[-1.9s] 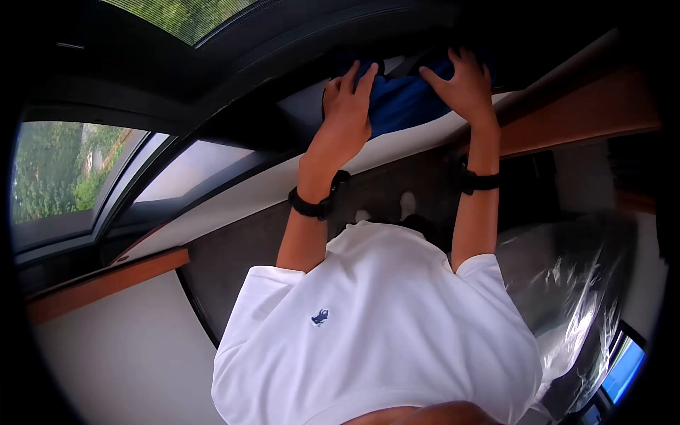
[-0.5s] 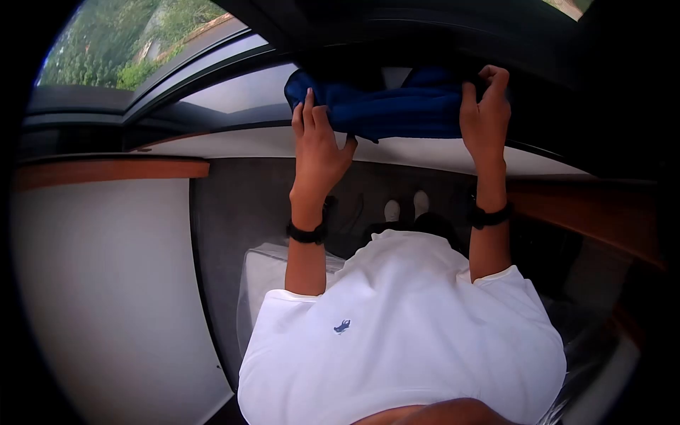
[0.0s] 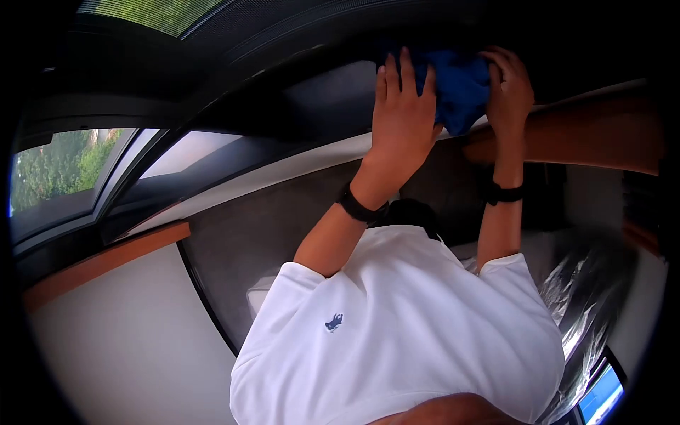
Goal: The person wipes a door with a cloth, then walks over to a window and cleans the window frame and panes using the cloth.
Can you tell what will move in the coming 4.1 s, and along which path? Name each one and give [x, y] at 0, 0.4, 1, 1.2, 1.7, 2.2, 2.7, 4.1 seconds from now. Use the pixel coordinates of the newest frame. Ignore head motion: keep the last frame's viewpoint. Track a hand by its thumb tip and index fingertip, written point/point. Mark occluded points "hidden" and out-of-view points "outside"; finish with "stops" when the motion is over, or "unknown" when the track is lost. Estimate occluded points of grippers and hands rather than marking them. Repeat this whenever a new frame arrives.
blue microfiber cloth: [457, 89] [472, 90] [345, 125] [246, 171] [265, 127] [525, 122] [368, 131] [220, 228]
left hand: [441, 117]/[429, 65] [444, 115]/[437, 78] [324, 167]/[299, 157] [224, 184]/[209, 191] [267, 150]/[233, 129] [497, 225]/[479, 166] [338, 145]/[334, 123] [210, 223]/[203, 221]
right hand: [499, 62]/[488, 51] [505, 91]/[480, 45] [388, 114]/[360, 79] [279, 155]/[254, 130] [285, 134]/[282, 104] [531, 121]/[549, 83] [401, 157]/[380, 98] [243, 242]/[236, 230]

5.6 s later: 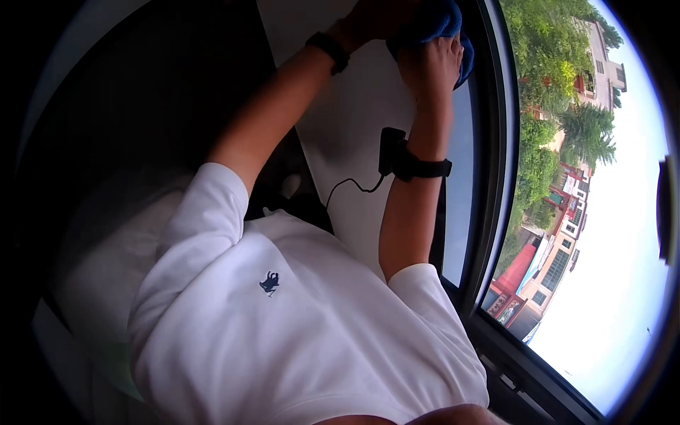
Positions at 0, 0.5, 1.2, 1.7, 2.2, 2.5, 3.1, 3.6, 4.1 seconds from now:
blue microfiber cloth: [438, 27] [409, 40] [443, 189] [443, 194] [448, 218] [454, 240] [456, 257] [460, 262] [440, 261]
left hand: [413, 6]/outside [416, 24]/[413, 21] [437, 174]/[445, 161] [434, 182]/[457, 181] [442, 220]/[466, 209] [450, 249]/[465, 238] [448, 256]/[463, 264] [449, 263]/[461, 270] [436, 264]/[447, 268]
right hand: [404, 25]/[428, 10] [393, 68]/[429, 50] [427, 169]/[451, 183] [435, 202]/[459, 215] [436, 214]/[460, 221] [441, 231]/[462, 236] [451, 250]/[462, 256] [462, 259]/[464, 263] [440, 253]/[444, 265]

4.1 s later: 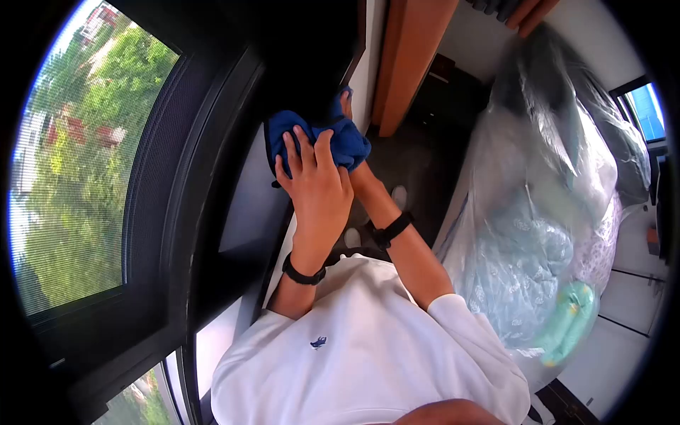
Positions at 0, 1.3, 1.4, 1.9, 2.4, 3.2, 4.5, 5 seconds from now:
blue microfiber cloth: [325, 138] [560, 135] [571, 148] [579, 151] [567, 234] [532, 190] [547, 88] [586, 56]
left hand: [333, 163]/[327, 128] [571, 137]/[565, 132] [579, 149]/[575, 144] [558, 128]/[553, 133] [542, 127]/[534, 128] [537, 117]/[542, 119] [521, 67]/[528, 65] [553, 18]/[556, 15]
right hand: [312, 138]/[329, 96] [560, 135]/[549, 124] [573, 150]/[564, 138] [586, 155]/[579, 143] [572, 233]/[573, 238] [540, 198]/[541, 198] [560, 90]/[557, 86] [602, 49]/[603, 51]

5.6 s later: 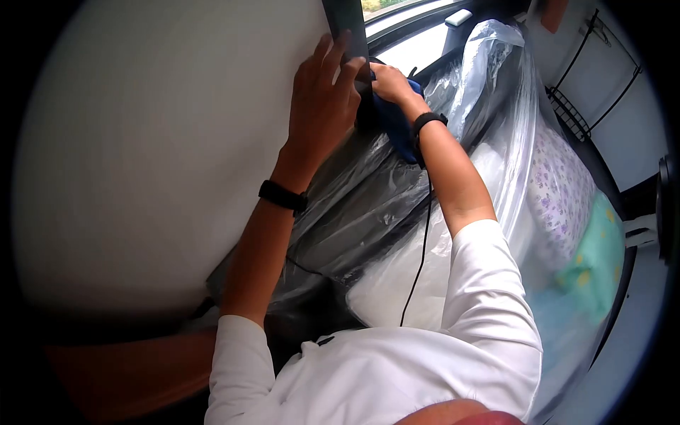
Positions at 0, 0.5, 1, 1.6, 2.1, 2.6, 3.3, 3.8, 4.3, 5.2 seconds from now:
blue microfiber cloth: [397, 117] [406, 84] [407, 82] [390, 118] [423, 90] [420, 83] [394, 160] [316, 61] [321, 258] [247, 324]
left hand: [357, 90]/[359, 64] [374, 92]/[357, 44] [371, 83]/[378, 60] [328, 86]/[349, 39] [347, 83]/[361, 42] [330, 76]/[361, 56] [347, 157]/[342, 158] [307, 45]/[310, 40] [317, 233]/[308, 215] [260, 330]/[231, 307]
right hand: [368, 78]/[364, 67] [388, 60]/[387, 51] [392, 61]/[398, 51] [378, 106]/[375, 91] [420, 64]/[423, 56] [417, 71]/[420, 62] [401, 132]/[409, 125] [350, 61]/[360, 25] [301, 280]/[308, 269] [388, 346]/[393, 334]

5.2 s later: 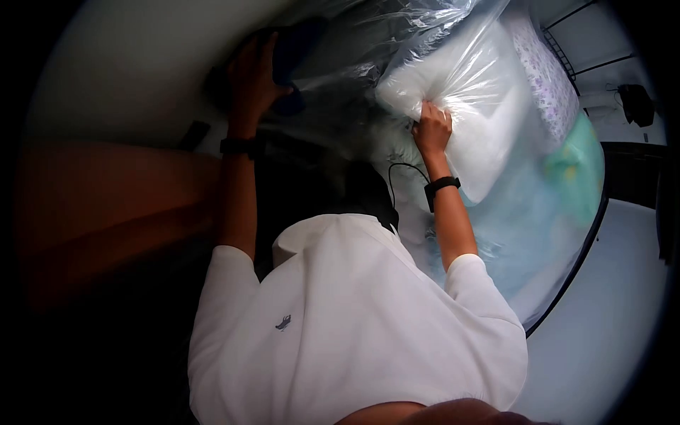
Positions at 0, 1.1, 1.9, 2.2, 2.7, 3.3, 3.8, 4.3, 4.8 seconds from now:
blue microfiber cloth: [280, 64] [256, 113] [291, 407] [306, 419] outside outside outside outside outside
left hand: [289, 80]/[275, 31] [251, 121]/[242, 103] [301, 407]/[291, 412] [311, 416]/[303, 422] outside outside outside outside outside
right hand: [417, 121]/[425, 101] [418, 134]/[423, 117] [410, 238]/[431, 222] [321, 362]/[312, 357] [332, 424]/outside outside outside outside outside

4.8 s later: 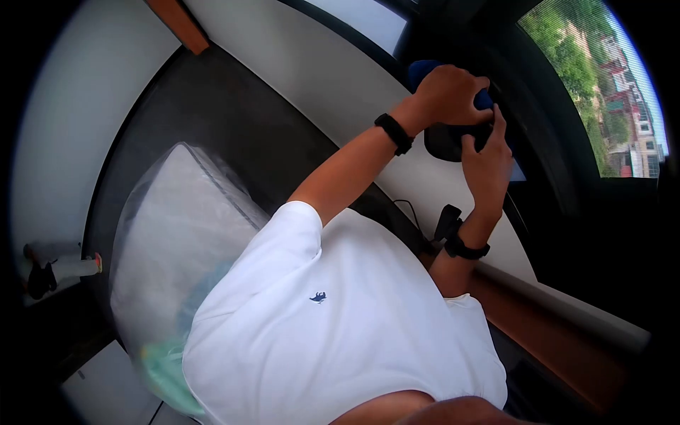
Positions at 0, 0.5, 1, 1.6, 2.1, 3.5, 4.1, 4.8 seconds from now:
blue microfiber cloth: [459, 108] [381, 72] [348, 62] [407, 48] [368, 41] [443, 31] [506, 99] [479, 29]
left hand: [485, 116]/[481, 94] [413, 66]/[404, 50] [384, 51]/[364, 47] [415, 42]/[401, 30] [362, 40]/[360, 27] [468, 43]/[465, 28] [525, 97]/[514, 83] [486, 18]/[474, 10]
right hand: [463, 136]/[492, 113] [358, 99]/[414, 62] [346, 86]/[378, 47] [389, 81]/[424, 41] [367, 57]/[376, 22] [448, 55]/[469, 51] [503, 104]/[525, 110] [488, 46]/[500, 45]

